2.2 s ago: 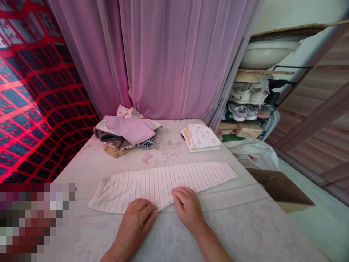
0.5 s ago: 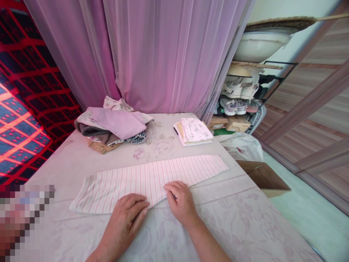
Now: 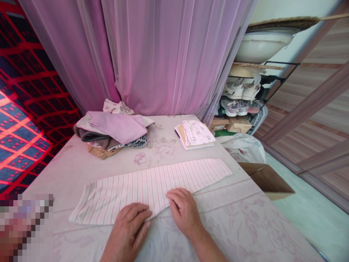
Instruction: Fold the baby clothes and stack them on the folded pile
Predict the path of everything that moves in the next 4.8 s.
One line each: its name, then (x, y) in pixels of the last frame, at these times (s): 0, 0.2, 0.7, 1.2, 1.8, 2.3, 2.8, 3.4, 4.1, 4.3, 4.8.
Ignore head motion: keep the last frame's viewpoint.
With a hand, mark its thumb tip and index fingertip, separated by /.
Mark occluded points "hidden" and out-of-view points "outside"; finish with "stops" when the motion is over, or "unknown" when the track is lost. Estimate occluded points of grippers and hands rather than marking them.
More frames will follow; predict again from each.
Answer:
left hand: (148, 224)/(153, 215) (149, 222)/(153, 215) (150, 221)/(153, 215) (149, 220)/(152, 215) (148, 220)/(153, 213) (145, 221)/(149, 217) (146, 220)/(150, 217) (139, 225)/(149, 212) (147, 220)/(148, 210) (147, 220)/(145, 219) (142, 216)/(146, 214)
right hand: (172, 199)/(165, 198) (172, 198)/(165, 198) (172, 198)/(165, 198) (171, 197)/(165, 197) (173, 198)/(165, 199) (170, 201)/(164, 200) (168, 201)/(162, 201) (166, 203)/(161, 205) (167, 202)/(161, 203) (168, 202)/(162, 203) (157, 225)/(148, 219)

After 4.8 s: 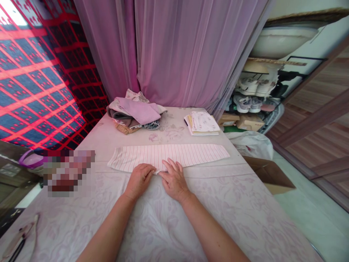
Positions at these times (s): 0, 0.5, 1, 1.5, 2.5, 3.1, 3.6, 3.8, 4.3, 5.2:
right hand: (164, 179)/(158, 175) (165, 181)/(156, 178) (164, 181)/(157, 177) (163, 183)/(157, 180) (169, 179)/(160, 175) (183, 166)/(183, 157) (185, 170)/(184, 158) (185, 170)/(184, 158) (186, 168)/(189, 169) (187, 169)/(191, 169)

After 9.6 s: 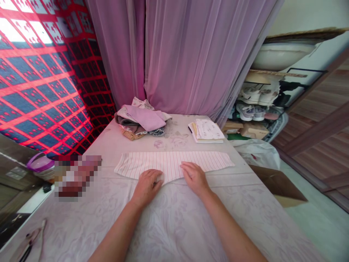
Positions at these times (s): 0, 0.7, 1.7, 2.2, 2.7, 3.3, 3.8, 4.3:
left hand: (162, 180)/(164, 175) (150, 175)/(151, 171) (120, 159)/(119, 160) (125, 160)/(122, 160) (123, 157)/(122, 155) (143, 169)/(145, 163) stops
right hand: (185, 169)/(180, 167) (167, 186)/(162, 183) (169, 185)/(162, 183) (169, 185)/(162, 183) (169, 186)/(162, 183) (179, 177)/(176, 174) stops

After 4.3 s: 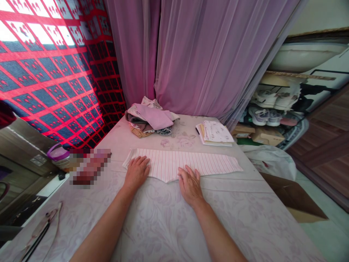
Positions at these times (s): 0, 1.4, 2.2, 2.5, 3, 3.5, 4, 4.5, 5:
left hand: (149, 166)/(150, 160) (149, 166)/(150, 160) (149, 166)/(151, 160) (141, 163)/(143, 158) (131, 161)/(127, 161) (130, 158)/(127, 154) (148, 164)/(149, 159) (149, 161)/(145, 153) (163, 176)/(162, 165)
right hand: (183, 178)/(178, 173) (188, 177)/(183, 177) (188, 176)/(185, 172) (188, 176)/(184, 173) (171, 186)/(166, 179) (166, 181)/(164, 182) (166, 184)/(162, 182) (165, 184)/(162, 183) (191, 173)/(186, 172)

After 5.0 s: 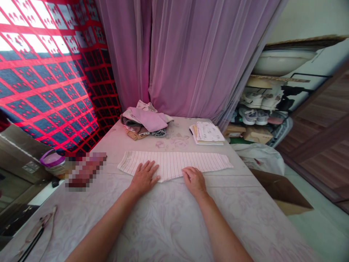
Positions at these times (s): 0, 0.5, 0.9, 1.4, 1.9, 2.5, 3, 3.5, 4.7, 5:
left hand: (159, 176)/(158, 166) (168, 181)/(167, 169) (168, 180)/(167, 169) (167, 180)/(167, 169) (165, 178)/(167, 169) (166, 179)/(167, 169) (167, 179)/(167, 169) (168, 181)/(169, 170) (168, 181)/(169, 170) (154, 163)/(152, 157)
right hand: (185, 172)/(181, 172) (226, 161)/(230, 161) (229, 160)/(228, 160) (231, 159)/(230, 160) (200, 153)/(196, 150) (192, 150)/(191, 152) (191, 151)/(189, 149) (193, 173)/(189, 171) (182, 166)/(183, 156) (180, 161)/(180, 152)

